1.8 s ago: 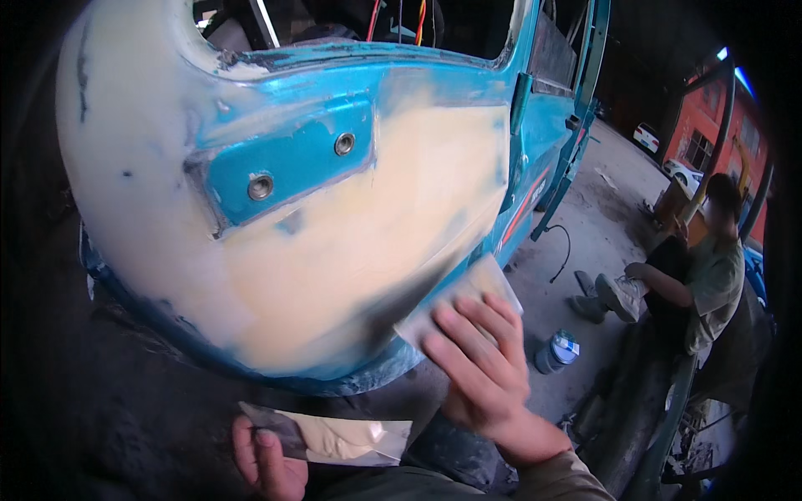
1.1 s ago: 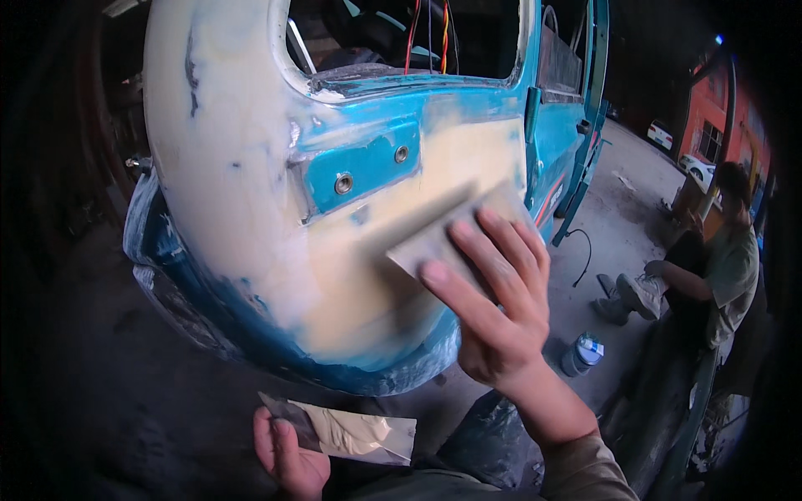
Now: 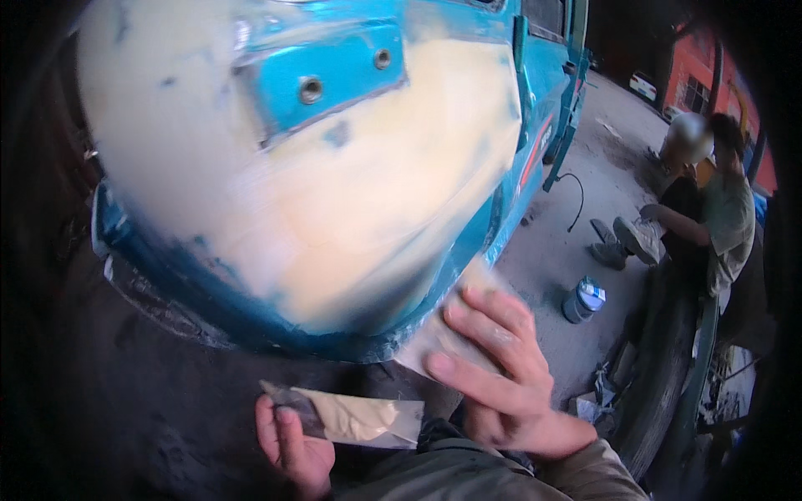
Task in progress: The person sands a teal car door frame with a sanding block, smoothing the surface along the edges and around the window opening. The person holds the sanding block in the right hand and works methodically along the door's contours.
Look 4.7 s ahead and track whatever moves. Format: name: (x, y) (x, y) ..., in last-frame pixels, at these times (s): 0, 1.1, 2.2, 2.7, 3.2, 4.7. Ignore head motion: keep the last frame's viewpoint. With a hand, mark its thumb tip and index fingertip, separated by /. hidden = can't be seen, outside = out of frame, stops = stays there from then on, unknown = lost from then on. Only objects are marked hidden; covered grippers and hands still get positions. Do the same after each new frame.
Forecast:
metal scraper blade loaded with beige filler: (347, 417) (301, 427) (350, 421) (367, 434) (500, 407) (520, 354)
plain metal scraper blade: (454, 328) (376, 309) (392, 198) (452, 426) (540, 370) (574, 321)
left hand: (280, 423)/(267, 389) (243, 408)/(237, 379) (285, 421)/(272, 395) (307, 426)/(295, 391) (459, 368)/(472, 352) (520, 368)/(513, 354)
right hand: (454, 384)/(419, 358) (350, 344)/(323, 324) (383, 259)/(337, 225) (485, 447)/(453, 439) (555, 350)/(546, 338) (590, 302)/(585, 303)

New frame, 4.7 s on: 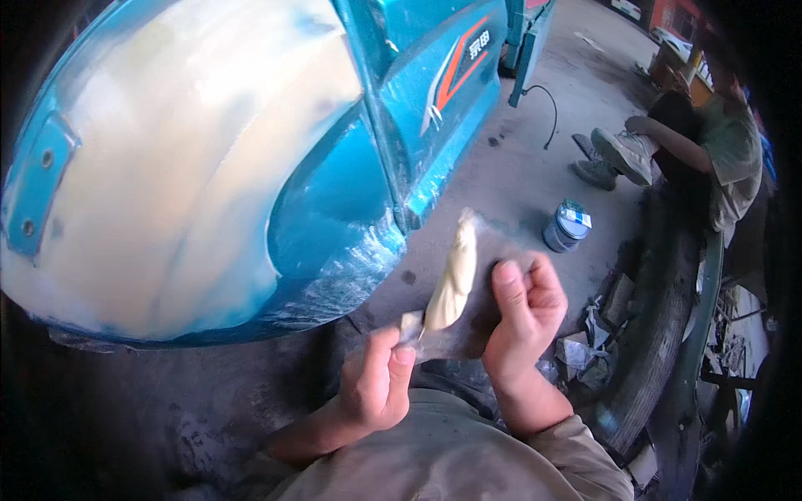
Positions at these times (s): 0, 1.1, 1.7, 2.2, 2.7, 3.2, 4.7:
metal scraper blade loaded with beige filler: (411, 331) (480, 316) (479, 262) (492, 225) (531, 75) hidden hidden
plain metal scraper blade: (482, 288) (505, 267) (492, 239) hidden hidden hidden hidden
small teal rubber pad: hidden (597, 198) (562, 218) (572, 204) hidden hidden hidden
left hand: (409, 349)/(403, 330) (435, 275)/(448, 264) (433, 247)/(430, 237) (437, 240)/(439, 238) (433, 284)/(435, 273) unknown
right hand: (505, 262)/(502, 259) (531, 262)/(516, 260) (565, 207)/(569, 197) (568, 196)/(567, 191) (533, 105)/(540, 126) (620, 19)/(632, 73) unknown

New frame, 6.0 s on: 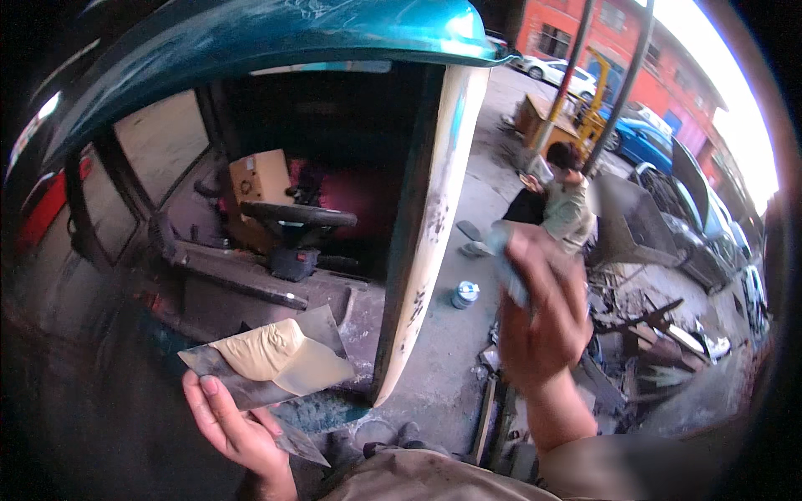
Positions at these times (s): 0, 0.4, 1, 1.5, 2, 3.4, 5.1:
metal scraper blade loaded with beige filler: (273, 359) (259, 366) (256, 371) (257, 366) (276, 373) (296, 385) (287, 383)
plain metal scraper blade: (298, 443) (251, 429) (242, 430) (251, 432) (259, 434) (273, 450) (264, 441)
small teal rubber pad: (508, 266) (480, 84) hidden hidden (474, 96) (446, 298) (488, 85)
left hand: (207, 380)/(196, 360) (209, 355)/(215, 347) (207, 358)/(211, 347) (213, 356)/(213, 345) (221, 359)/(224, 347) (237, 365)/(246, 357) (233, 367)/(239, 358)
right hand: (515, 283)/(513, 248) (506, 114)/(492, 76) (499, 94)/(498, 73) (493, 108)/(492, 90) (506, 120)/(475, 79) (479, 317)/(463, 297) (510, 113)/(491, 79)

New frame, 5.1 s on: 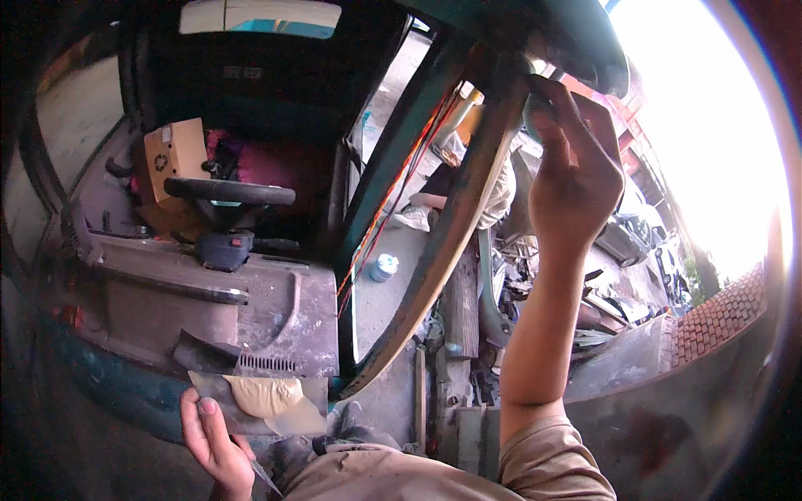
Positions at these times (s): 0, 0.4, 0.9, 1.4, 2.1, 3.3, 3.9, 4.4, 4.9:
metal scraper blade loaded with beige filler: (263, 402) (274, 398) (278, 392) (281, 392) (278, 417) (286, 412) (289, 413) (268, 420) (275, 413)
plain metal scraper blade: (264, 477) (273, 473) (276, 466) (287, 473) (307, 493) (314, 483) (318, 490) (294, 490) (295, 486)
small teal rubber pad: (536, 88) (491, 183) (430, 310) (397, 353) (530, 84) (455, 215) (535, 90) (525, 113) (515, 137)
left hand: (198, 401)/(197, 384) (206, 391)/(215, 383) (211, 383)/(213, 371) (214, 387)/(208, 369) (212, 437)/(190, 413) (219, 427)/(193, 405) (217, 427)/(212, 411) (198, 427)/(193, 409) (204, 420)/(193, 403)
right hand: (546, 118)/(546, 85) (512, 216)/(506, 179) (449, 329)/(434, 309) (420, 369)/(401, 360) (524, 110)/(551, 82) (454, 234)/(463, 215) (533, 118)/(560, 85) (544, 101)/(542, 66) (528, 157)/(526, 133)

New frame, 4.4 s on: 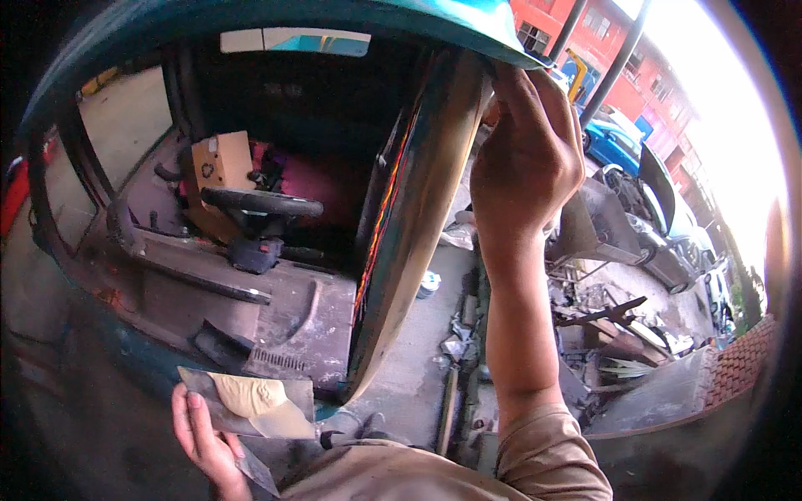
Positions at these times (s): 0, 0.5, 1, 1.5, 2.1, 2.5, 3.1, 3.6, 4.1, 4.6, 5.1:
metal scraper blade loaded with beige filler: (251, 403) (261, 400) (276, 397) (282, 395) (339, 402) (362, 420) (296, 396) (261, 378) (197, 363) (186, 351) (187, 339)
plain metal scraper blade: (257, 470) (262, 467) (272, 464) (281, 461) (327, 471) (331, 486) (293, 479) (263, 471) (208, 449) (190, 433) (182, 417)
small teal rubber pad: (489, 112) (480, 141) (433, 267) (392, 342) (466, 339) (432, 412) (435, 413) (350, 427) (420, 339) (408, 337) (408, 360)
left hand: (185, 394)/(189, 380) (194, 390)/(191, 377) (201, 384)/(196, 369) (210, 377)/(203, 358) (274, 383)/(271, 361) (287, 392)/(303, 386) (217, 388)/(231, 375) (178, 380)/(182, 355) (137, 359)/(135, 333) (134, 346)/(132, 325) (134, 328)/(134, 308)
right hand: (521, 98)/(502, 56) (503, 162)/(486, 134) (438, 284)/(434, 264) (407, 358)/(394, 347) (491, 346)/(475, 315) (437, 433)/(424, 402) (432, 422)/(428, 413) (340, 457)/(326, 439) (418, 350)/(427, 320) (403, 348)/(413, 318) (405, 368)/(417, 344)

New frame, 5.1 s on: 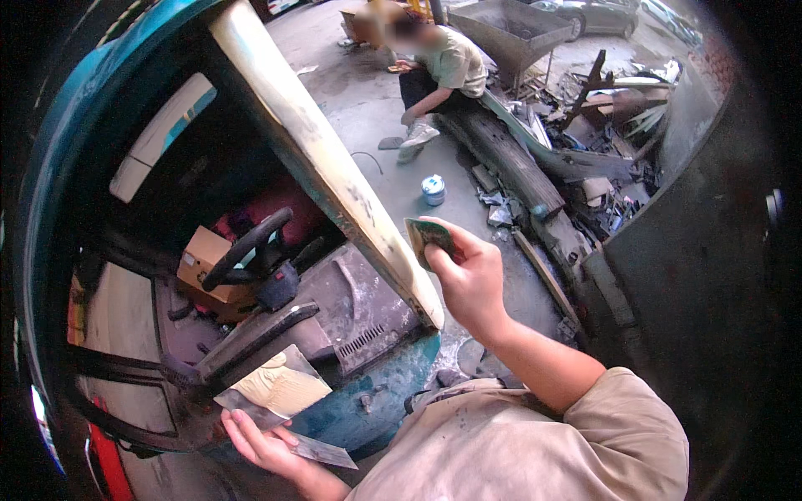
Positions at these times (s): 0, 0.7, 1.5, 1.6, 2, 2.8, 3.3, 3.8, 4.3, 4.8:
metal scraper blade loaded with beige filler: (274, 387) (271, 380) (275, 370) (278, 372) (306, 368) (461, 357) (459, 374) (378, 415) (419, 415) (457, 411)
plain metal scraper blade: (321, 451) (312, 449) (311, 445) (314, 446) (338, 438) (473, 448) (487, 466) (389, 475) hidden hidden
small teal rubber pad: (429, 242) (442, 269) (430, 290) (423, 311) (475, 285) (529, 286) (519, 318) (376, 155) (312, 114) (389, 212)
left hand: (229, 414)/(223, 404) (218, 401)/(216, 387) (220, 383)/(215, 370) (224, 382)/(218, 370) (245, 384)/(251, 368) (370, 384)/(381, 367) (389, 396)/(391, 378) (328, 426)/(333, 415) (378, 421)/(373, 411) (421, 418)/(415, 409)
right hand: (433, 250)/(424, 224) (444, 276)/(438, 256) (436, 305)/(432, 282) (431, 329)/(426, 303) (480, 294)/(476, 273) (543, 280)/(515, 270) (538, 349)/(518, 348) (399, 168)/(369, 148) (339, 109)/(304, 98) (395, 210)/(372, 210)

